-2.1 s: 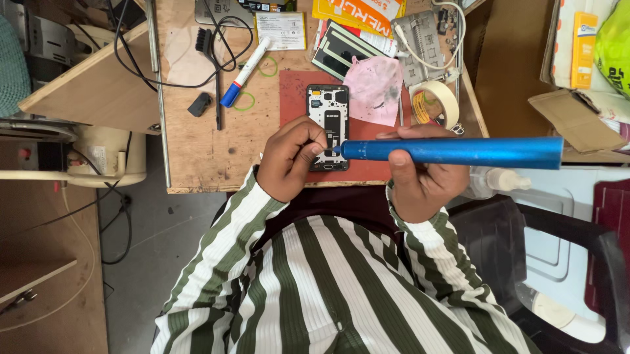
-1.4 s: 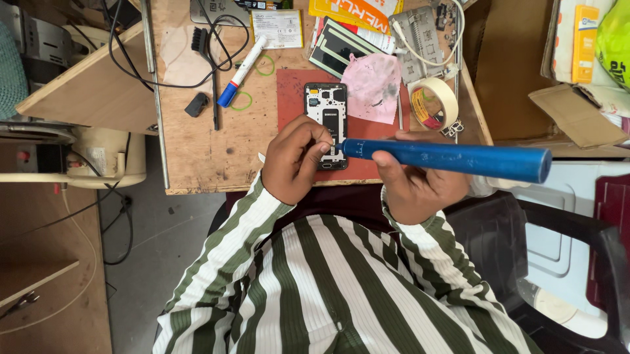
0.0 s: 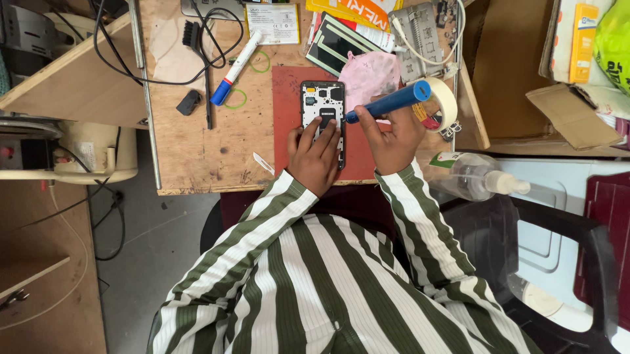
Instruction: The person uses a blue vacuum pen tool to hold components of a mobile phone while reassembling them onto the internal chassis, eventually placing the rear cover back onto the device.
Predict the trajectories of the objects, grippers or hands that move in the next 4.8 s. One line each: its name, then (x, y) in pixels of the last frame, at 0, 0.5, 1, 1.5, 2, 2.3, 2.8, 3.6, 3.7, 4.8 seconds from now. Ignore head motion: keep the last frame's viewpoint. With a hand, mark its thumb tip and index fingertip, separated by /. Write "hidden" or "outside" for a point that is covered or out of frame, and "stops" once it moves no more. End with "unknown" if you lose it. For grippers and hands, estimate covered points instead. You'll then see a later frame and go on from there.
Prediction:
blue pen-shaped tool: (388, 103) (382, 105) (380, 106) (378, 106) (374, 110) (377, 110) (378, 109) (383, 106) stops
right hand: (358, 109)/(374, 106) (355, 109)/(371, 105) (354, 110)/(368, 107) (352, 111)/(366, 107) (349, 113)/(359, 108) (352, 111)/(362, 108) (352, 110)/(361, 111) (355, 108)/(366, 102) (359, 108)/(371, 99) (357, 105)/(365, 105)

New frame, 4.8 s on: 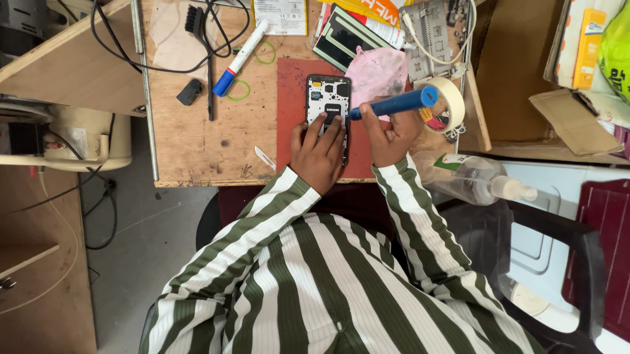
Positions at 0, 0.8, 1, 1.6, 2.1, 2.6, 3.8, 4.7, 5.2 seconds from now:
blue pen-shaped tool: (394, 104) (390, 105) (392, 100) (426, 121) (429, 121) (427, 126) (446, 163) (454, 162) (399, 135)
left hand: (340, 149)/(342, 126) (340, 148)/(342, 127) (340, 150)/(342, 127) (286, 126)/(285, 117) (293, 117)/(294, 114) (300, 126)/(305, 127) (326, 134)/(319, 123) (326, 128)/(324, 118) (329, 154)/(329, 147)
right hand: (365, 104)/(373, 104) (362, 106)/(371, 107) (363, 103)/(372, 101) (394, 115)/(402, 113) (400, 117)/(407, 113) (397, 121)/(404, 118) (407, 153)/(414, 143) (411, 149)/(424, 142) (372, 133)/(381, 129)

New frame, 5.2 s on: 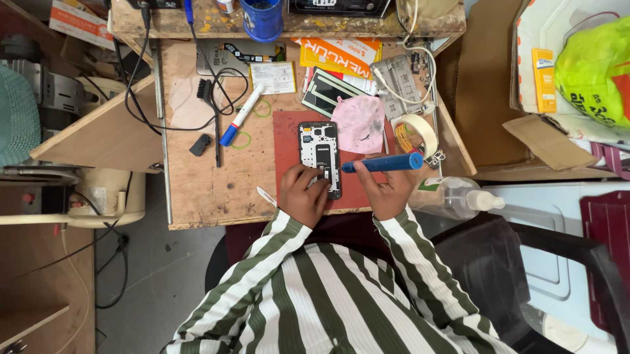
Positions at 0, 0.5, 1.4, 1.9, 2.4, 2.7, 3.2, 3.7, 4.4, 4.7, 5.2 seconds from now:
blue pen-shaped tool: (383, 163) (379, 161) (370, 159) (370, 159) (368, 162) (375, 156) (393, 159) (396, 160) (397, 160) (395, 160) (391, 160)
left hand: (326, 188)/(325, 181) (327, 187)/(325, 181) (327, 189)/(326, 181) (327, 188)/(326, 181) (327, 187)/(325, 180) (327, 187)/(327, 180) (292, 170)/(291, 161) (272, 161)/(275, 156) (268, 163)/(271, 156) (273, 164)/(276, 157) (276, 161)/(278, 159)
right hand: (359, 164)/(367, 160) (354, 163)/(362, 160) (348, 161)/(355, 160) (346, 163)/(354, 162) (345, 163)/(353, 163) (350, 160)/(358, 155) (367, 157)/(375, 149) (372, 159)/(380, 154) (371, 160)/(378, 154) (369, 160)/(376, 154) (365, 162)/(374, 155)

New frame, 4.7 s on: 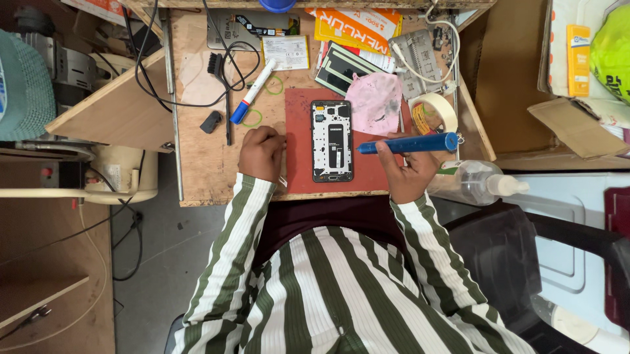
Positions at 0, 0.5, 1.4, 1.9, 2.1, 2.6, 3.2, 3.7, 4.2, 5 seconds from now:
blue pen-shaped tool: (408, 145) (404, 145) (428, 149) (431, 161) (429, 164) (425, 168) (402, 157) (385, 153) (386, 153) (380, 155)
left hand: (281, 145)/(284, 139) (283, 143)/(285, 141) (312, 150)/(314, 154) (328, 159)/(330, 163) (329, 160)/(330, 162) (331, 159)/(333, 158) (293, 143)/(296, 141) (298, 148)/(300, 144) stops
right hand: (380, 144)/(388, 138) (376, 146)/(386, 139) (392, 151)/(406, 135) (384, 159)/(406, 140) (380, 162)/(404, 144) (373, 164)/(400, 146) (370, 158)/(387, 149) (360, 157)/(375, 150) stops

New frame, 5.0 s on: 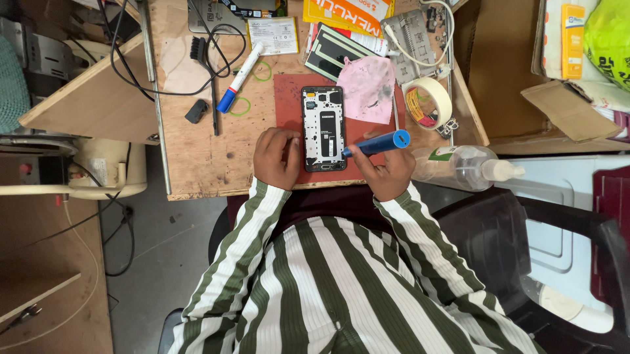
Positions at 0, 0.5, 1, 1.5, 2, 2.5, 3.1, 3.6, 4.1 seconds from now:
left hand: (293, 140)/(294, 136) (293, 140)/(295, 137) (293, 140)/(294, 137) (294, 141)/(296, 137) (299, 144)/(301, 139) (268, 129)/(268, 125) (214, 126)/(215, 117) (257, 99)/(259, 93) (298, 119)/(298, 114)

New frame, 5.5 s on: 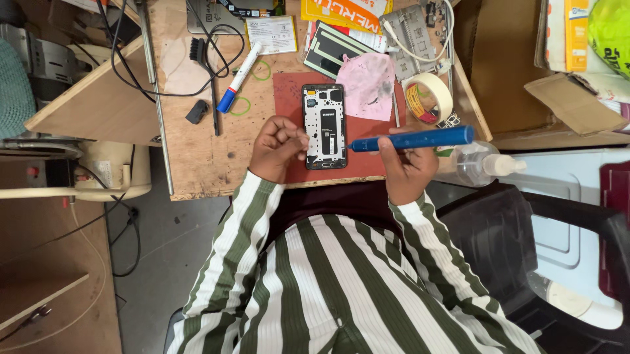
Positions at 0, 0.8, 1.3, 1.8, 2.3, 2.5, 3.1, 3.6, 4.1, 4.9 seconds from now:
blue pen-shaped tool: (411, 140) (421, 162) (424, 164) (420, 165) (420, 168) (420, 168) (421, 168) (424, 166) (397, 97) (360, 80)
left hand: (300, 140)/(292, 129) (319, 147)/(313, 139) (320, 149)/(310, 141) (319, 149)/(307, 141) (319, 145)/(308, 141) (318, 144)/(308, 141) (319, 146)/(308, 144) (321, 146)/(309, 144) (330, 166)/(324, 162) (344, 175)/(340, 160)
right hand: (383, 141)/(392, 132) (384, 159)/(399, 144) (384, 158)/(401, 145) (384, 159)/(401, 148) (384, 159)/(401, 151) (384, 159)/(400, 150) (384, 160)/(399, 151) (385, 159)/(402, 149) (363, 100)/(376, 90) (335, 88)/(344, 79)

